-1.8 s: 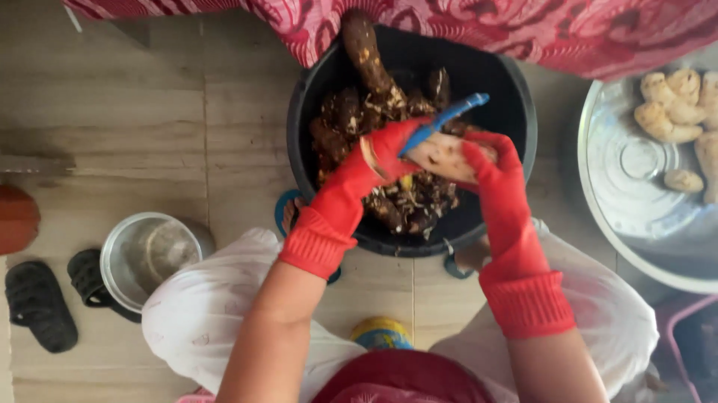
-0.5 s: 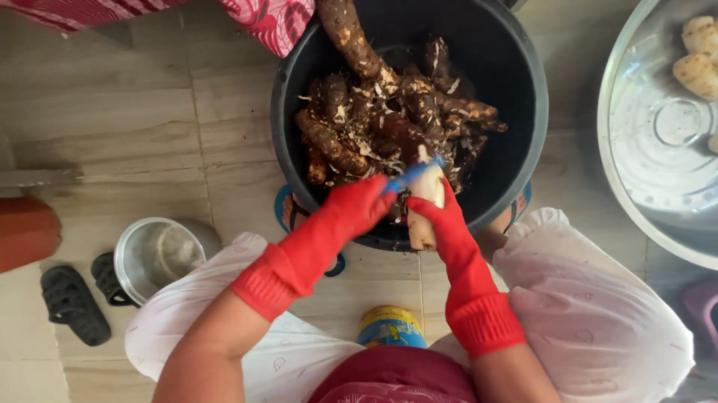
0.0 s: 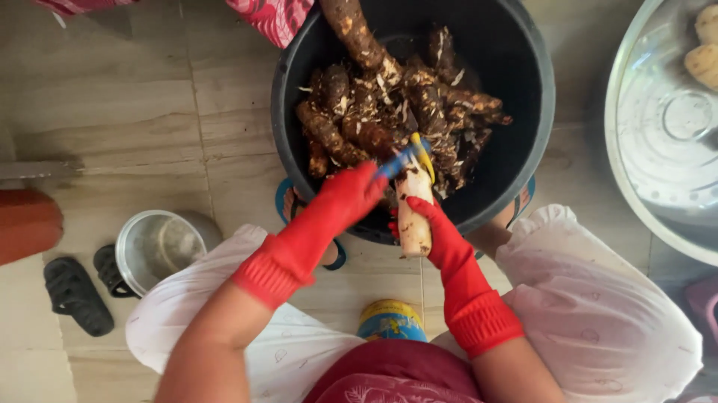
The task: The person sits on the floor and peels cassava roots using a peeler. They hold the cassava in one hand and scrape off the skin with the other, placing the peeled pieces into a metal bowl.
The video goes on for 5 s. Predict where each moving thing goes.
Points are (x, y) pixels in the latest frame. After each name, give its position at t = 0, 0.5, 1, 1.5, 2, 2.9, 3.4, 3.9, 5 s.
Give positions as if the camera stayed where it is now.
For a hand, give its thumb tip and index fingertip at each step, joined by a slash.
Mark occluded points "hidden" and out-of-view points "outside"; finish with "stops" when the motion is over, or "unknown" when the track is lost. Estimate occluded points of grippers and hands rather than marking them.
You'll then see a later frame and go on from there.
blue vegetable peeler: (398, 161) (402, 173) (401, 174) (392, 172) (381, 164) (368, 152) (331, 119) (394, 182) (365, 139)
left hand: (385, 178)/(374, 176) (386, 192)/(377, 194) (385, 190)/(374, 192) (377, 193)/(367, 193) (372, 184)/(359, 187) (354, 161)/(341, 163) (328, 133)/(313, 135) (371, 196)/(361, 192) (353, 152)/(340, 159)
right hand: (410, 198)/(418, 187) (417, 187)/(404, 198) (426, 184)/(402, 203) (430, 181)/(404, 200) (437, 179)/(409, 193) (430, 181)/(399, 204) (413, 187)/(391, 203) (389, 203)/(416, 177) (397, 204)/(420, 195)

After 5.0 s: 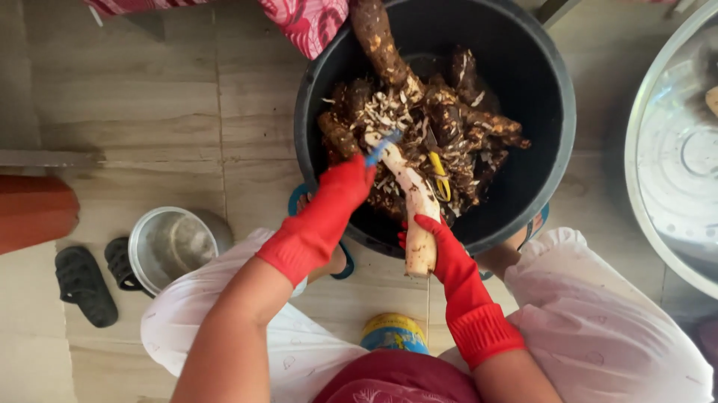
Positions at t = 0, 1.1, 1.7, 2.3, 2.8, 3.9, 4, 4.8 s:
blue vegetable peeler: (380, 149) (364, 129) (381, 153) (377, 144) (402, 174) (416, 193) (375, 150) (376, 146)
partly peeled cassava root: (417, 199) (419, 192) (421, 192) (417, 199) (417, 196) (410, 195) (408, 198) (403, 196)
left hand: (368, 161)/(355, 167) (363, 153)/(351, 157) (375, 180)/(362, 177) (375, 167)/(363, 181) (385, 190)/(369, 188) (393, 196)/(377, 194) (371, 173)/(357, 173) (365, 163)/(349, 164)
right hand: (410, 215)/(432, 207) (400, 217)/(436, 179) (398, 216)/(434, 183) (400, 221)/(429, 187) stops

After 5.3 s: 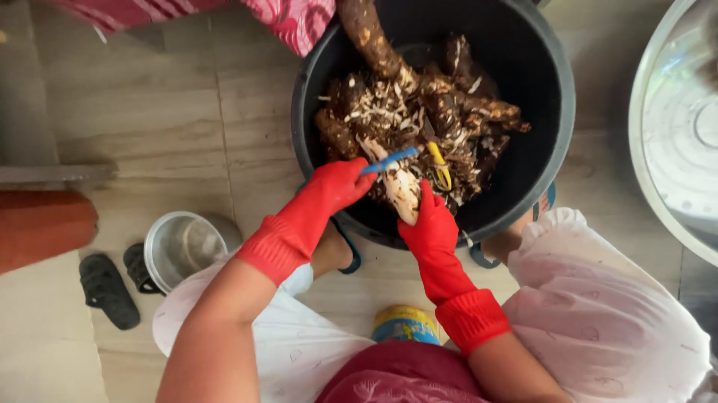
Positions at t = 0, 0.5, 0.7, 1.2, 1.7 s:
blue vegetable peeler: (387, 162) (359, 144) (365, 139) (351, 143) (362, 134)
left hand: (368, 169)/(358, 171) (353, 159)/(341, 162) (360, 157)/(353, 165) (358, 161)/(351, 168) (359, 152)/(354, 160)
right hand: (402, 222)/(425, 181) (399, 222)/(423, 180) (392, 217)/(420, 183) (399, 209)/(412, 196) (404, 207)/(421, 184)

